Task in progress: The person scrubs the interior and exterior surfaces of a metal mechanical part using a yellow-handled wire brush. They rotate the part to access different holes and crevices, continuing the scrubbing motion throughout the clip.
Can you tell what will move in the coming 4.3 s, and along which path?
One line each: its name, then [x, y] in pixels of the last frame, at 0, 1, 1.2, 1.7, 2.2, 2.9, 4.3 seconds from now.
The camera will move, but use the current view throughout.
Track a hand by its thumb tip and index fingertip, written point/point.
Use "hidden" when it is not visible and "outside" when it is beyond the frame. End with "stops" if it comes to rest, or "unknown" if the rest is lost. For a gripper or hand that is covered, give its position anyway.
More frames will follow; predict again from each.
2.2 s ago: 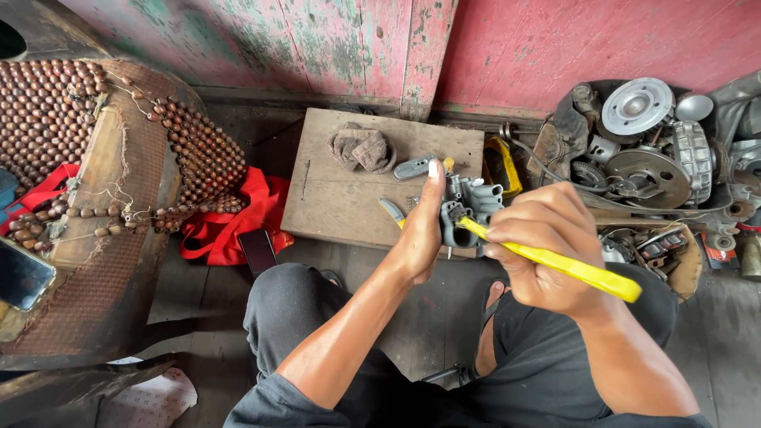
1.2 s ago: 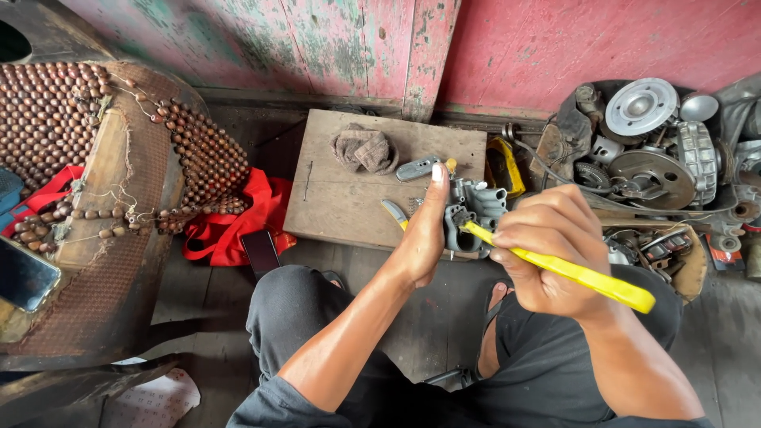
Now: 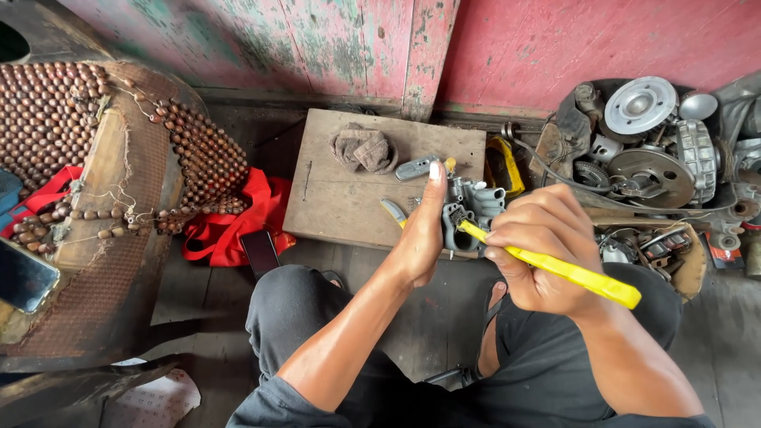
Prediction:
yellow-handled wire brush: [547, 260] [611, 275] [616, 277] [625, 265] [598, 287] [567, 298] [525, 272]
left hand: [437, 155]/[459, 177] [414, 159]/[468, 188] [415, 158]/[478, 179] [425, 167]/[497, 191] [422, 163]/[484, 176] [414, 160]/[498, 198] [422, 161]/[494, 200]
right hand: [487, 248]/[488, 239] [550, 251]/[550, 242] [552, 250]/[554, 241] [584, 241]/[596, 231] [543, 261]/[556, 250] [513, 277]/[518, 264] [477, 252]/[479, 242]

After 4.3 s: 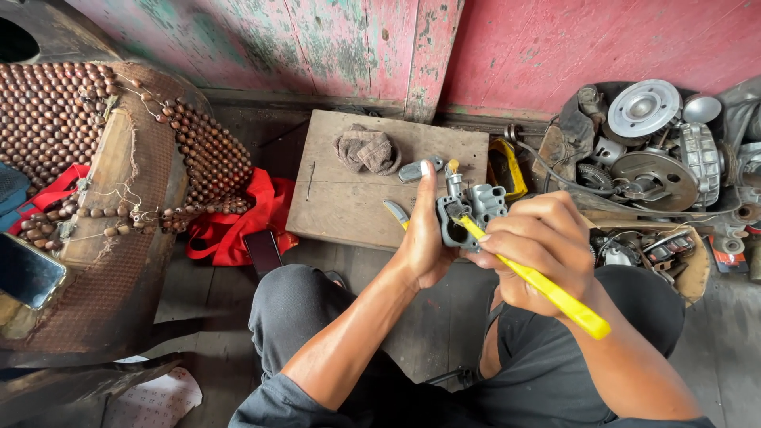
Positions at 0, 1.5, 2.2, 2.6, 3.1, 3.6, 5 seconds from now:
right hand: [477, 251]/[480, 242] [471, 252]/[476, 244] [481, 257]/[486, 244] [480, 256]/[485, 244] [479, 255]/[487, 242] [486, 260]/[489, 244] [482, 260]/[501, 248]

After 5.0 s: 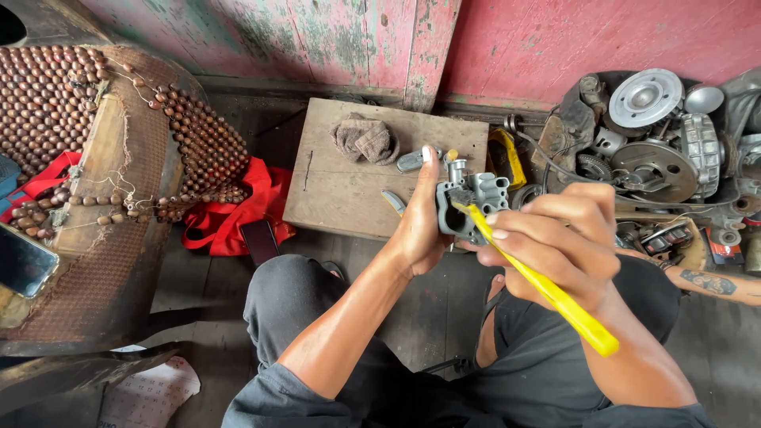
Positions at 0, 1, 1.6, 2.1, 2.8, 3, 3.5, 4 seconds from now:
gray metal carburetor body: [471, 204] [454, 199] [449, 183] [452, 180] [447, 194] [445, 192] [453, 199] [451, 199]
yellow-handled wire brush: [527, 270] [621, 200] [590, 176] [566, 144] [528, 184] [553, 173] [555, 178] [559, 178]
left hand: [425, 148]/[493, 192] [412, 145]/[495, 162] [434, 166]/[461, 156] [427, 154]/[467, 143] [430, 167]/[462, 162] [428, 165]/[460, 158] [440, 176]/[467, 167] [442, 173]/[468, 166]
right hand: [482, 248]/[502, 236] [603, 194]/[608, 178] [569, 179]/[577, 151] [565, 161]/[562, 149] [506, 197]/[524, 194] [533, 181]/[549, 185] [530, 192]/[545, 195] [525, 192]/[540, 197]

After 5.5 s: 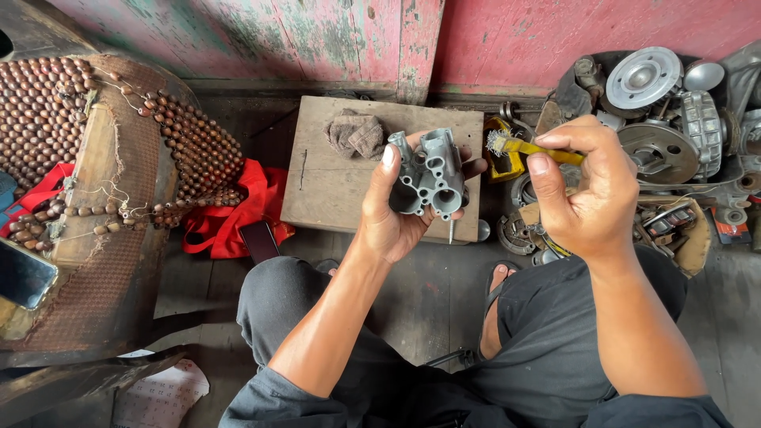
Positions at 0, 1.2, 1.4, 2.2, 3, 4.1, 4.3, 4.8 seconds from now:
yellow-handled wire brush: [545, 152] [521, 167] [517, 166] [512, 182] [520, 181] [528, 170] [538, 162] [531, 162]
left hand: [396, 150]/[446, 139] [404, 163]/[433, 133] [396, 152]/[437, 135] [391, 153]/[420, 137] [411, 155]/[425, 139] [411, 151]/[424, 144] [410, 151]/[424, 139] [409, 149]/[432, 143]
right hand: [541, 155]/[550, 145] [516, 169]/[523, 155] [515, 167]/[519, 156] [492, 192]/[504, 197] [500, 185]/[499, 184] [506, 179]/[507, 180] [511, 169]/[513, 171] [506, 175]/[507, 181]

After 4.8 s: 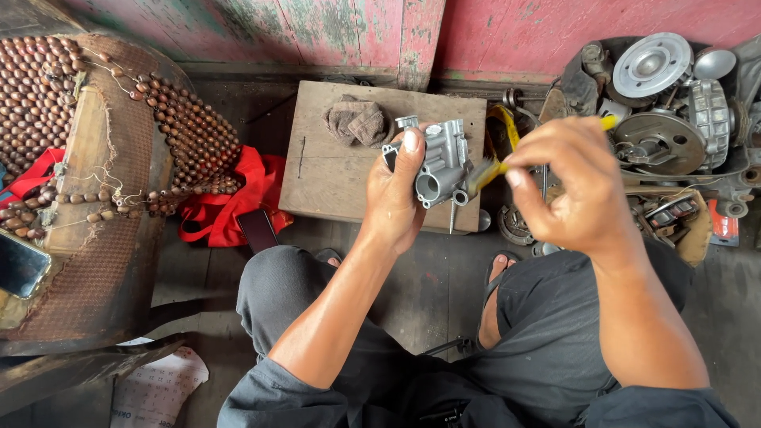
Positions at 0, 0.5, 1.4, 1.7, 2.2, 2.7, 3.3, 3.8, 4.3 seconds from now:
gray metal carburetor body: [435, 160] [435, 162] [432, 162] [432, 161] [433, 163] [437, 167] [439, 173] [439, 185] [442, 184]
yellow-handled wire brush: [540, 151] [544, 154] [547, 154] [546, 153] [549, 148] [516, 168] [540, 160] [563, 139] [534, 160]
left hand: [412, 136]/[436, 131] [412, 138]/[435, 130] [408, 137]/[436, 133] [407, 135]/[434, 132] [409, 136]/[434, 129] [416, 137]/[439, 132] [416, 137]/[442, 133] [417, 140]/[451, 142] [424, 139]/[456, 146]
right hand: [514, 164]/[514, 170] [519, 166]/[520, 171] [519, 169]/[520, 175] [520, 165]/[522, 171] [516, 160]/[517, 164] [499, 178]/[499, 179] [521, 156]/[521, 153] [535, 142]/[531, 147] [512, 173]/[509, 171]

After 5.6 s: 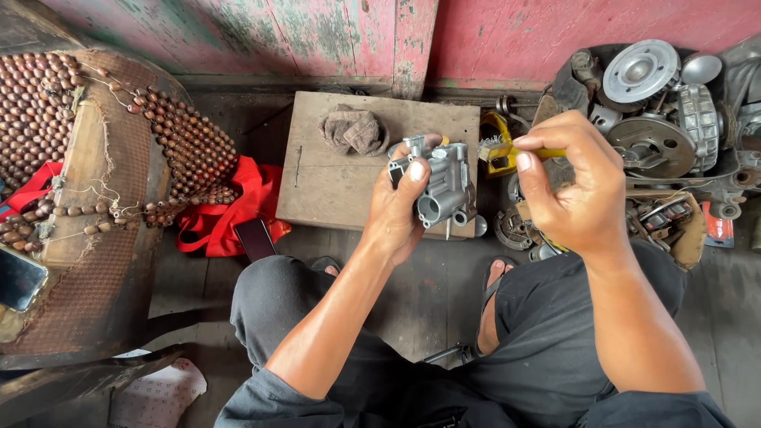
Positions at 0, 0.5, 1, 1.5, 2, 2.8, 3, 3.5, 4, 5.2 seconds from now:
gray metal carburetor body: [440, 181] [448, 173] [477, 171] [469, 170] [467, 169] [465, 179] [464, 183] [455, 179] [450, 175] [456, 186]
yellow-handled wire brush: [537, 151] [548, 154] [570, 169] [559, 164] [557, 162] [556, 172] [546, 175] [544, 169] [537, 175] [539, 176]
left hand: [423, 166]/[436, 141] [449, 159]/[440, 144] [477, 155]/[466, 141] [458, 146]/[461, 148] [446, 145]/[460, 142] [438, 156]/[457, 162] [438, 153]/[460, 161] [420, 151]/[451, 156] [431, 160]/[441, 155] [456, 166]/[466, 179]
right hand: [526, 148]/[522, 147] [535, 148]/[531, 147] [558, 162]/[556, 160] [545, 158]/[543, 156] [543, 157]/[541, 153] [547, 168]/[544, 165] [529, 173]/[531, 168] [526, 165]/[528, 160] [521, 169]/[521, 161] [500, 190]/[500, 200]

